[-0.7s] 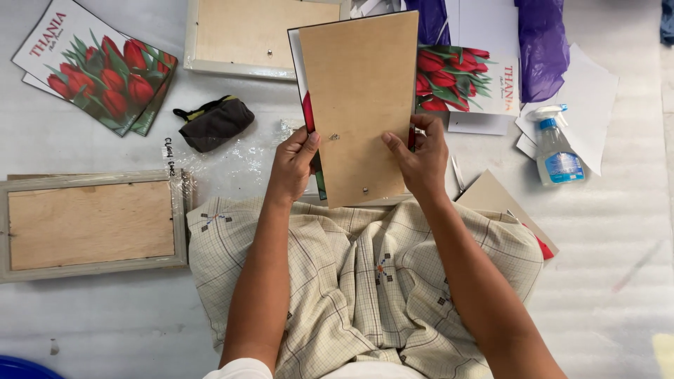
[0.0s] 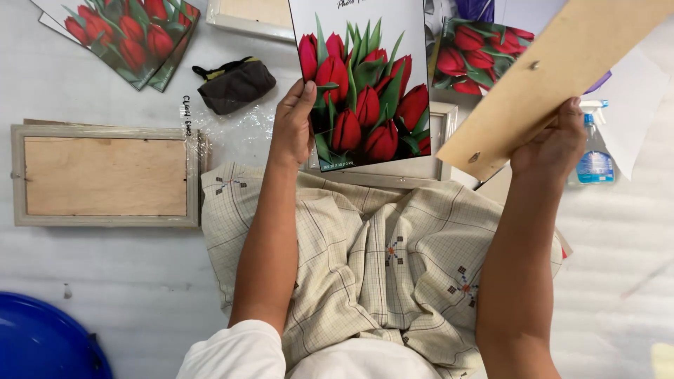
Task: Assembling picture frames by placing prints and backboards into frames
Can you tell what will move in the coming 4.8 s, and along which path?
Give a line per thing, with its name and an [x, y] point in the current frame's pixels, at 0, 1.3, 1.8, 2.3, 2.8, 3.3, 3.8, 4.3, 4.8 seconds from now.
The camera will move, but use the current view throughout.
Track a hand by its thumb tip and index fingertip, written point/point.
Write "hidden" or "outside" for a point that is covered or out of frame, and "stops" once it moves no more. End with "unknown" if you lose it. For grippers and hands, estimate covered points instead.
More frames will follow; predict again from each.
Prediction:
plywood backboard: [553, 76] [371, 91] [381, 95] [388, 101] [393, 123] [395, 125] [403, 132] stops
red tulip print: [363, 76] [325, 67] [329, 70] [336, 83] [339, 91] [342, 95] [347, 101] stops
left hand: [312, 86]/[326, 74] [337, 100]/[335, 92] [341, 101]/[343, 93] [350, 105]/[352, 104] [351, 117]/[351, 109] [355, 113]/[357, 111] [364, 117]/[363, 121] [361, 120]/[360, 129] [362, 120]/[362, 129]
right hand: [577, 105]/[562, 92] [411, 120]/[417, 105] [429, 111]/[428, 114] [440, 112]/[437, 119] [445, 108]/[442, 114] [447, 107]/[443, 131] [453, 111]/[449, 134] [460, 115]/[450, 135] [460, 114]/[451, 136]

